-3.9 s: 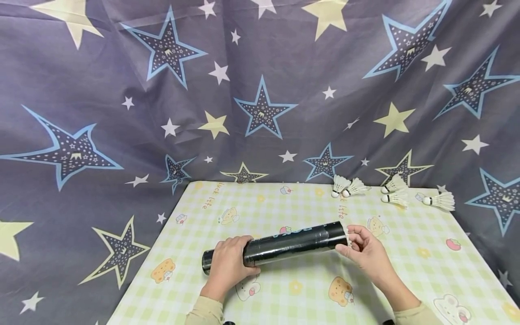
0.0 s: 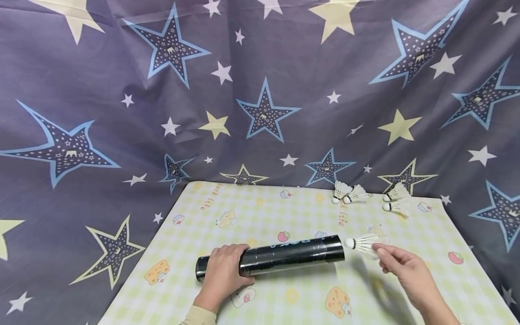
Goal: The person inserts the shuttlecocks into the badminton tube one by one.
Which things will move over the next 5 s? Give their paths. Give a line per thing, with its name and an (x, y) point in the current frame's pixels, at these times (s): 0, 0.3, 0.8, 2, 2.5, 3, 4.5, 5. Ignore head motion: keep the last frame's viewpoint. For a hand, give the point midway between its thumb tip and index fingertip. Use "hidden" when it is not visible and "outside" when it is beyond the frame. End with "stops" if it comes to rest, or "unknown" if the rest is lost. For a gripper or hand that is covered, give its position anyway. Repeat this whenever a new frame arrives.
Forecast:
white feather shuttlecock: (362, 245) (353, 257) (354, 256) hidden hidden hidden hidden hidden
white feather shuttlecock: (396, 193) (396, 193) (396, 193) (396, 193) (396, 193) (396, 193) (390, 220) (384, 247)
right hand: (366, 246) (347, 252) (341, 254) (335, 259) (333, 260) (348, 253) (388, 219) (385, 246)

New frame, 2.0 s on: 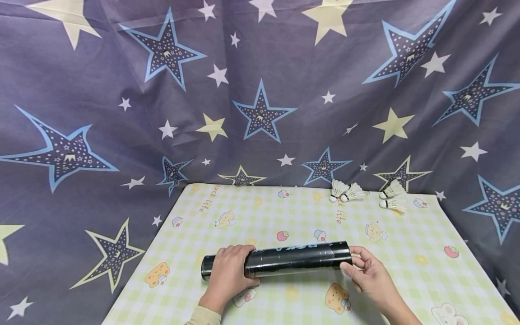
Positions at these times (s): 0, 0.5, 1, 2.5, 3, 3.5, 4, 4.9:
white feather shuttlecock: (392, 190) (392, 190) (392, 190) (387, 217) (380, 243) (361, 253) (354, 257) (355, 257)
right hand: (333, 257) (332, 257) (345, 250) (385, 216) (382, 243) (361, 252) (345, 259) (341, 258)

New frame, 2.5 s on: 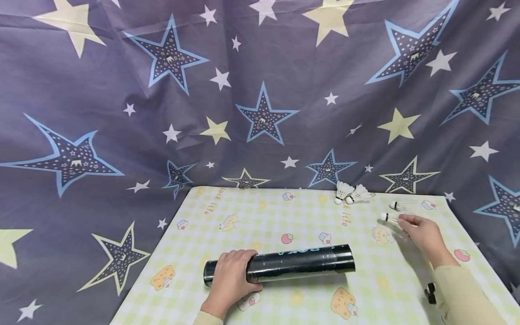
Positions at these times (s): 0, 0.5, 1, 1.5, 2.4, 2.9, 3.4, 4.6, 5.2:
white feather shuttlecock: (393, 219) (386, 246) (367, 256) (359, 261) (360, 260) (359, 262) hidden hidden hidden
white feather shuttlecock: (401, 206) (401, 206) (401, 206) (401, 206) (401, 206) (401, 206) (401, 206) (403, 210) (392, 212)
right hand: (391, 218) (388, 246) (367, 255) (350, 263) (346, 262) (343, 263) (341, 264) (401, 210) (390, 211)

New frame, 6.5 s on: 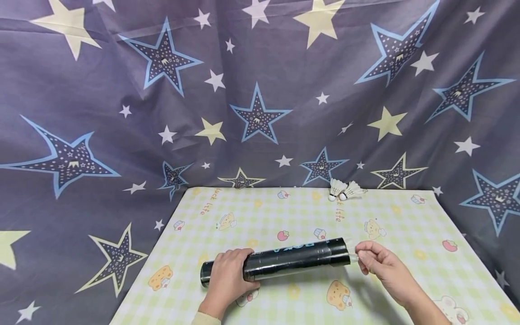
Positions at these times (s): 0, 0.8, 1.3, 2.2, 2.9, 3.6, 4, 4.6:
white feather shuttlecock: (351, 191) (351, 191) (351, 191) (351, 191) (351, 191) (349, 192) (344, 195) (344, 213)
right hand: (347, 252) (339, 252) (337, 253) (334, 256) (341, 246) (347, 197) (343, 199) (342, 209)

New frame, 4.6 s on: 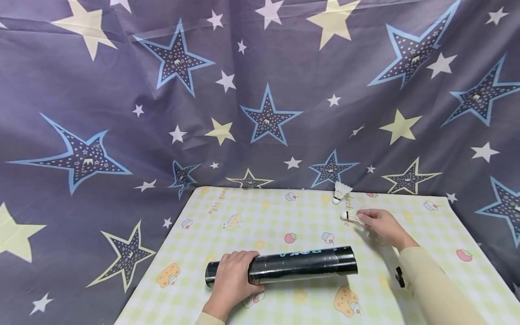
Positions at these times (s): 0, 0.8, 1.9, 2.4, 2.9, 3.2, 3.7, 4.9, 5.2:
white feather shuttlecock: (353, 217) (367, 250) (361, 262) hidden hidden hidden hidden hidden hidden
white feather shuttlecock: (341, 192) (341, 192) (341, 192) (341, 192) (341, 192) (341, 192) (348, 222) (362, 243) (363, 246)
right hand: (351, 213) (366, 249) (347, 268) (345, 269) (345, 270) (346, 264) (347, 221) (360, 239) (361, 243)

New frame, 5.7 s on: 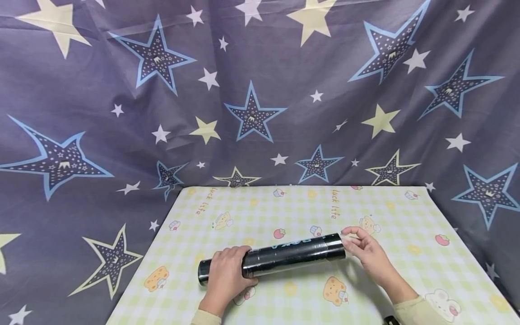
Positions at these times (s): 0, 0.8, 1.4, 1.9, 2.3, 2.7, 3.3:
black badminton tube: (271, 259) (272, 259) (273, 260) (273, 261) (273, 261) (268, 241) hidden
left hand: (248, 263) (249, 264) (249, 264) (250, 264) (250, 264) (247, 247) unknown
right hand: (335, 236) (334, 241) (331, 241) (329, 241) (329, 243) (347, 229) unknown

